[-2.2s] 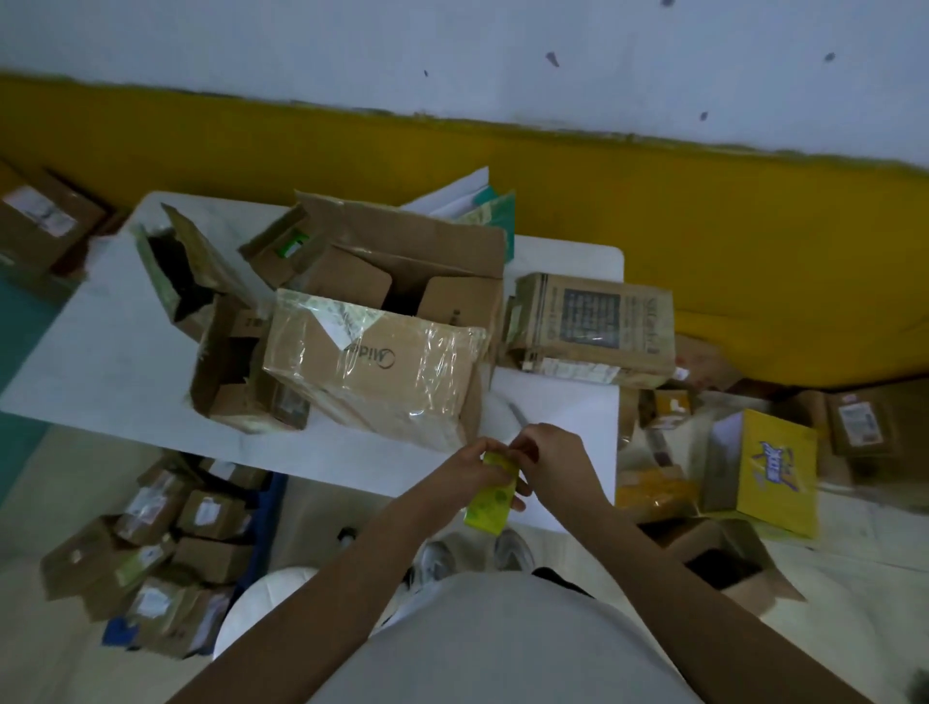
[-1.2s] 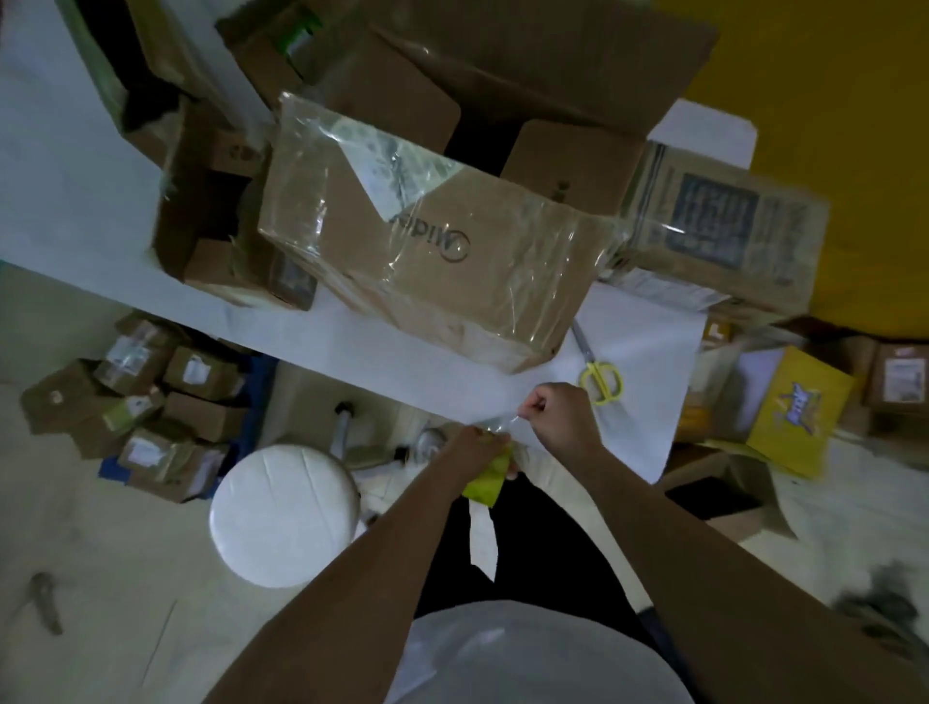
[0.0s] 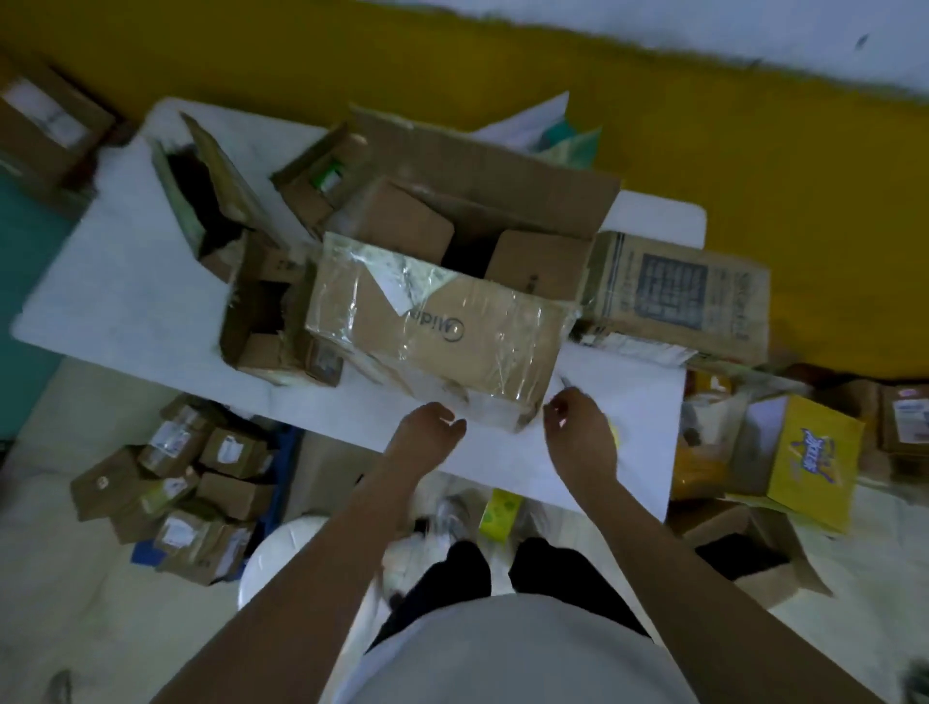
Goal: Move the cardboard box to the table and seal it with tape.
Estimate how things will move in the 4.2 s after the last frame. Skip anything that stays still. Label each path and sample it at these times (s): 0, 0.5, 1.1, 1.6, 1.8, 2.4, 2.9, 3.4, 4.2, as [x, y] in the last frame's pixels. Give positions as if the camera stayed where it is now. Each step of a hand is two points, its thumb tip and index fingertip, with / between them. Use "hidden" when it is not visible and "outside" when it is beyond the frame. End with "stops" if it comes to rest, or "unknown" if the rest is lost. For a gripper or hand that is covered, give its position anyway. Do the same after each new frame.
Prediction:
large brown Midea cardboard box: [457, 276] [452, 295] [455, 299] [447, 307] [447, 311] [448, 322] [448, 314] stops
left hand: [462, 424]/[454, 429] [460, 339]/[466, 311] [455, 346]/[448, 291] [480, 391]/[485, 271] [480, 402]/[472, 293] [483, 394]/[488, 279] [499, 357]/[494, 288] [443, 290]/[439, 242] [477, 462]/[479, 471]
right hand: [552, 407]/[554, 409] [479, 384]/[491, 336] [484, 396]/[485, 341] [550, 293]/[577, 235] [563, 210]/[631, 118] [573, 304]/[540, 288] [540, 313]/[536, 270] [535, 306]/[535, 264] [586, 438]/[582, 417]

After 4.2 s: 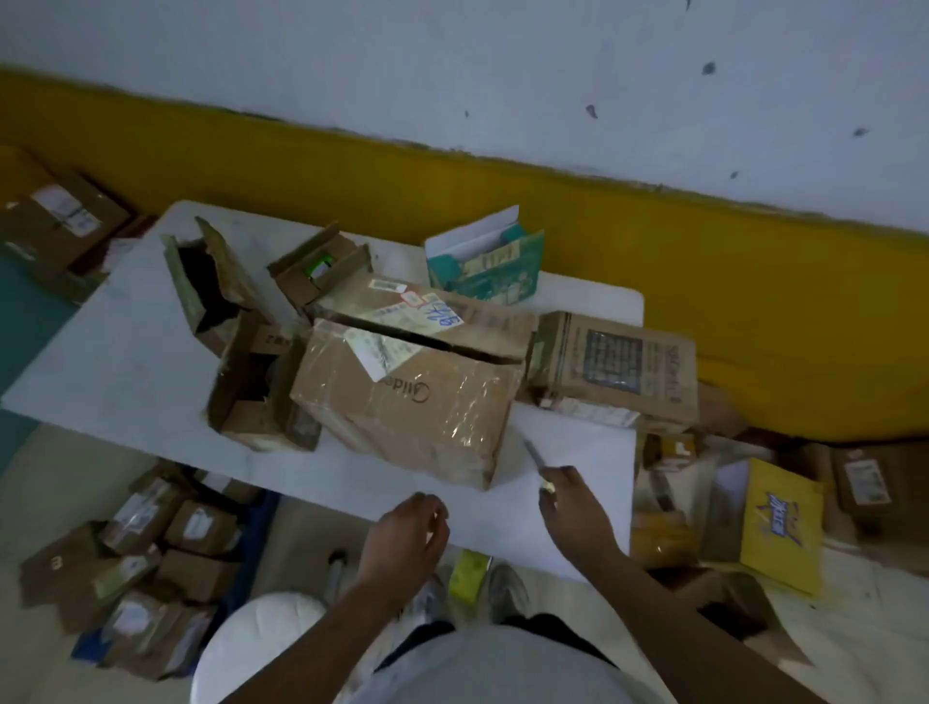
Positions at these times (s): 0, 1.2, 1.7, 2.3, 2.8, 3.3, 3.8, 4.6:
yellow roll of tape: [469, 575] [535, 484] [486, 327] [472, 334] [470, 335] [467, 340] [453, 320] [323, 341]
left hand: [440, 511]/[443, 520] [566, 503]/[546, 437] [445, 330]/[480, 273] [441, 332]/[467, 295] [444, 334]/[458, 303] [446, 337]/[451, 318] [430, 323]/[456, 299] [314, 333]/[345, 294]
right hand: [543, 490]/[540, 470] [566, 452]/[557, 468] [548, 354]/[526, 368] [549, 379]/[526, 392] [526, 400]/[512, 421] [528, 326]/[542, 319] [520, 333]/[544, 317] [518, 330]/[538, 321]

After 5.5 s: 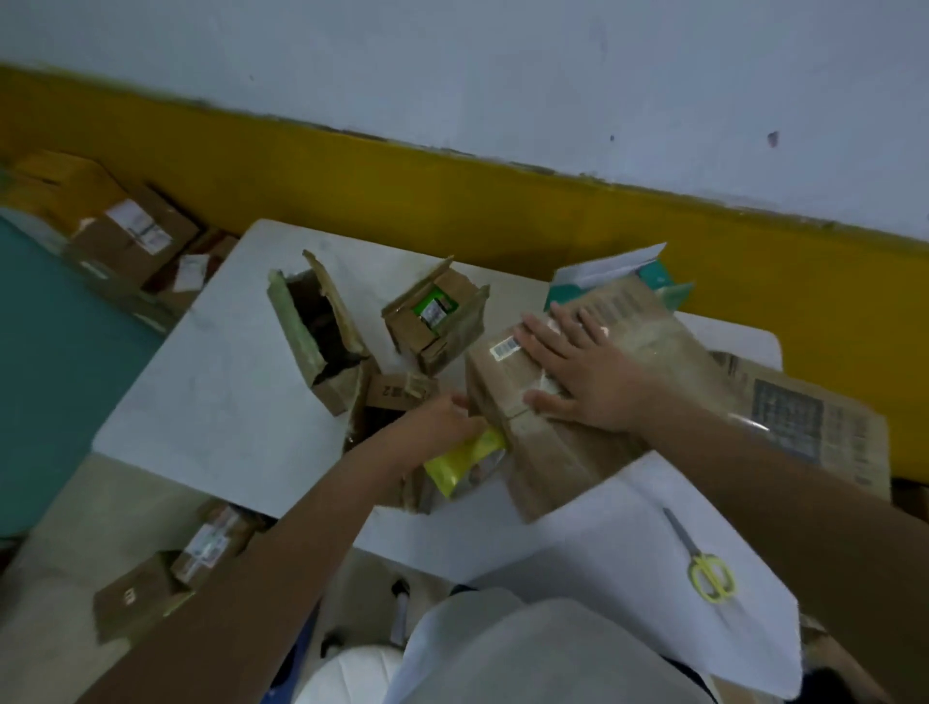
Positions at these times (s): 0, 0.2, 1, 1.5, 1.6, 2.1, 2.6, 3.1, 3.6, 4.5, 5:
yellow roll of tape: [464, 459] [475, 474] [483, 488] [483, 488] [483, 488] [483, 488] [487, 503] [479, 510] [472, 511] [546, 651] [624, 627]
yellow-handled scissors: [701, 560] [701, 560] [701, 560] [693, 555] [692, 561] [693, 415] [540, 422] [555, 543] [541, 513] [677, 580] [707, 565]
left hand: [498, 424]/[481, 419] [520, 435]/[501, 440] [721, 574]/[751, 559] [640, 591]/[670, 581] [610, 594]/[639, 582] [408, 487]/[419, 511] [521, 479]/[513, 460] [500, 477]/[502, 467] [507, 475]/[505, 463] [570, 636]/[577, 625] [634, 623]/[647, 594]
right hand: [526, 388]/[522, 325] [499, 433]/[519, 349] [743, 551]/[742, 555] [705, 570]/[723, 576] [708, 579]/[725, 590] [692, 419]/[689, 420] [537, 417]/[527, 421] [542, 546]/[589, 589] [524, 509]/[556, 547] [677, 601]/[697, 587] [711, 579]/[724, 564]

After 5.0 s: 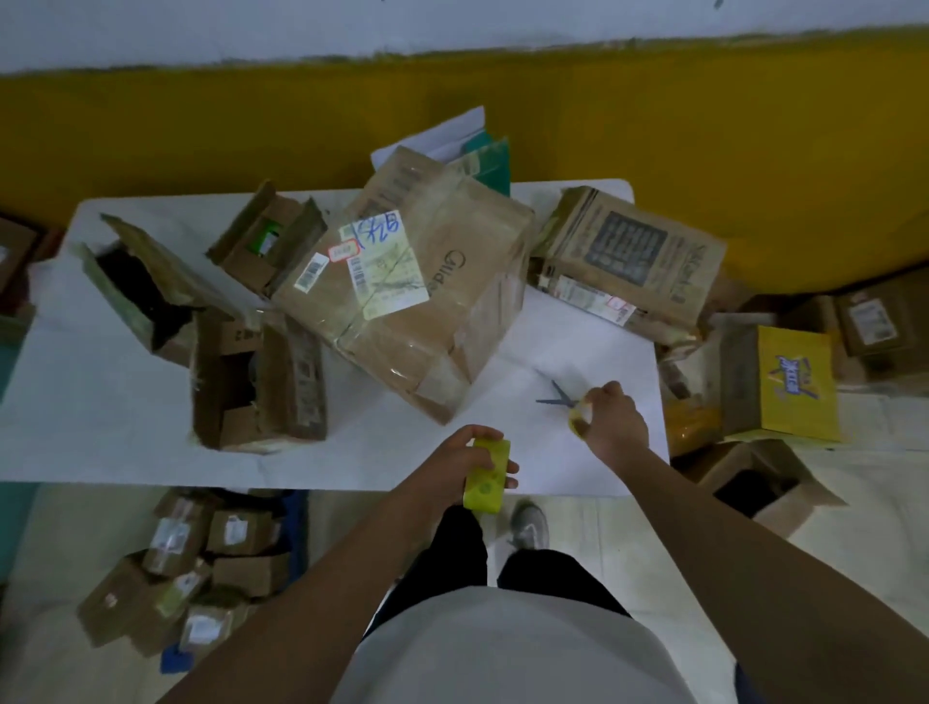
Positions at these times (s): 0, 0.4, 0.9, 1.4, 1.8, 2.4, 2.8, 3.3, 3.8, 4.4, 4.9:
large brown Midea cardboard box: [409, 279] [409, 279] [409, 279] [409, 279] [409, 279] [409, 279] [409, 279] [407, 289] [391, 290] [400, 297] [399, 298]
yellow roll of tape: [486, 476] [499, 481] [513, 520] [532, 525] [532, 519] [529, 512] stops
left hand: [490, 469]/[501, 443] [508, 478]/[514, 446] [534, 504]/[514, 483] [539, 499]/[542, 502] [535, 487]/[534, 495] [512, 458]/[493, 493] [451, 444]/[446, 449] [365, 289]/[339, 246] [346, 290]/[295, 301] [307, 275]/[293, 288] [325, 278]/[311, 291]
right hand: [577, 418]/[590, 402] [503, 449]/[504, 432] [535, 470]/[525, 475] [537, 468]/[537, 471] [535, 454]/[552, 423] [529, 469]/[541, 462] [524, 408]/[531, 417] [412, 278]/[424, 247] [433, 207]/[458, 166] [430, 223]/[464, 234] [435, 223]/[467, 240]

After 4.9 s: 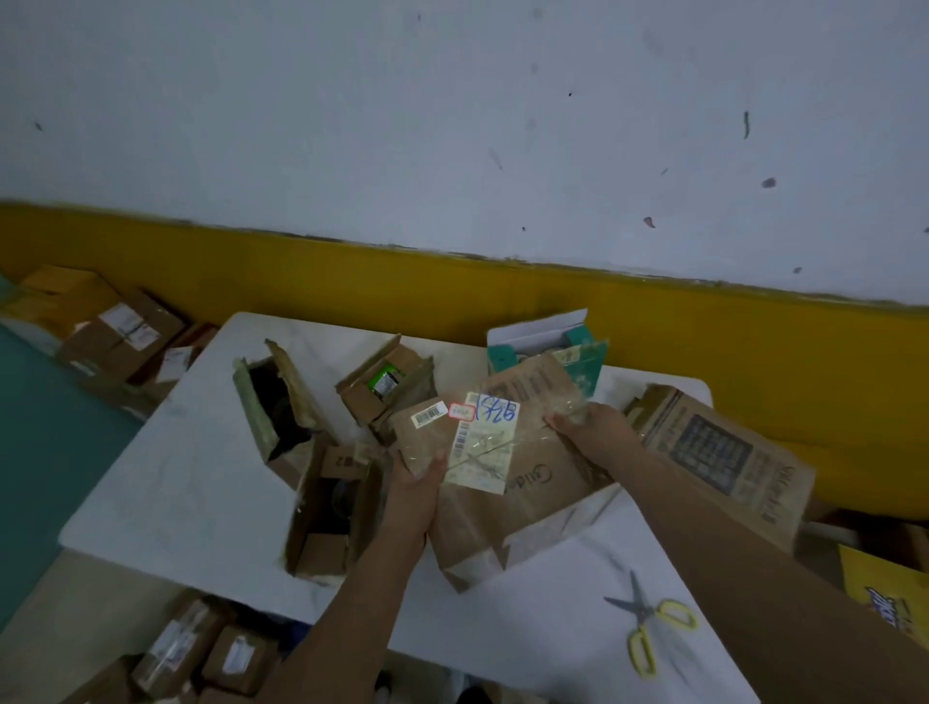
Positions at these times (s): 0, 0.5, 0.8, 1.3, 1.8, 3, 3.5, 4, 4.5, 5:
large brown Midea cardboard box: [501, 464] [515, 478] [511, 480] [513, 473] [510, 497] stops
yellow roll of tape: outside outside outside outside outside outside [639, 646] [633, 615] [659, 642] [659, 635]
left hand: [449, 440]/[423, 440] [472, 446]/[429, 386] [564, 493]/[490, 411] [572, 497]/[490, 413] [524, 509]/[514, 473] [598, 682]/[588, 701] [665, 621]/[609, 562] [627, 547]/[637, 582] [627, 562]/[639, 590] [627, 567]/[652, 602]
right hand: [546, 407]/[567, 422] [575, 462]/[585, 452] [592, 475]/[597, 482] [599, 492]/[596, 486] [633, 535]/[619, 560] [601, 680]/[603, 683] [623, 528]/[626, 534] [586, 449]/[583, 450] [579, 459]/[597, 431] [566, 499]/[549, 444]

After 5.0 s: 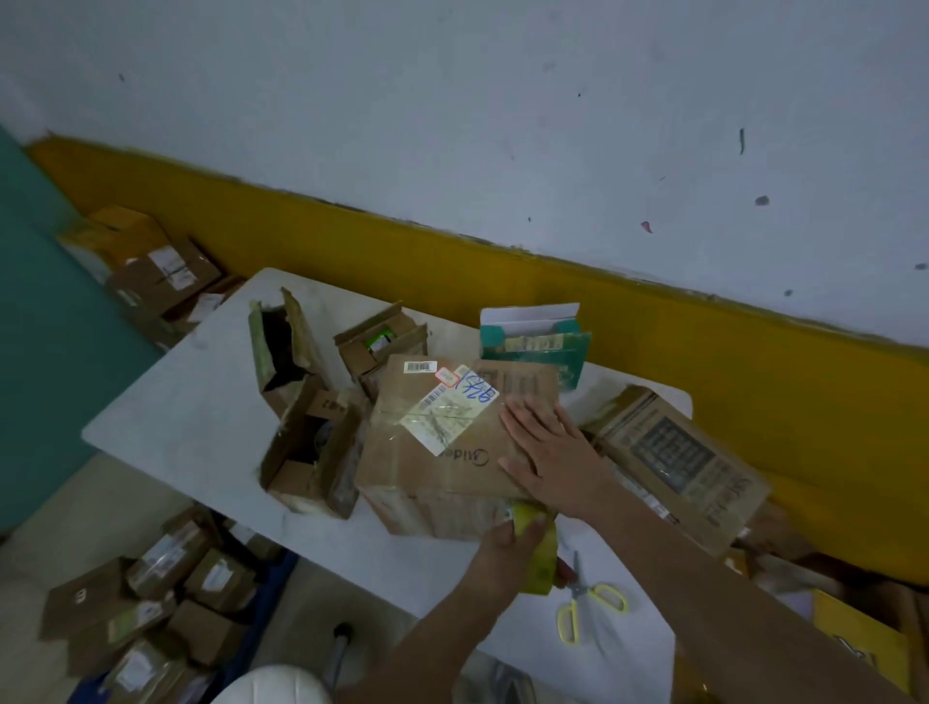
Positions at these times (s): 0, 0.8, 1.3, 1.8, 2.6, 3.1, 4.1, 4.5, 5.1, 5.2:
large brown Midea cardboard box: [457, 447] [457, 438] [462, 523] [470, 525] [474, 515] [476, 514] [472, 518] [467, 503] [469, 492] [470, 492]
yellow roll of tape: [534, 549] [537, 560] [537, 560] [568, 524] outside outside outside [525, 632] [573, 455] [587, 456]
left hand: [546, 518]/[561, 550] [426, 490]/[376, 475] [433, 426]/[388, 427] [584, 501]/[576, 524] [529, 654]/[541, 695] [537, 664]/outside [404, 607]/[373, 523] [407, 511]/[357, 510] [565, 419]/[555, 432] [607, 438]/[582, 470]
right hand: [505, 451]/[504, 406] [515, 494]/[517, 443] [541, 431]/[540, 428] [559, 460]/[566, 461] [570, 450]/[564, 437] [572, 454]/[562, 438] [511, 654]/[520, 569] [550, 584]/[531, 535] [597, 457]/[586, 472] [597, 455]/[586, 471]

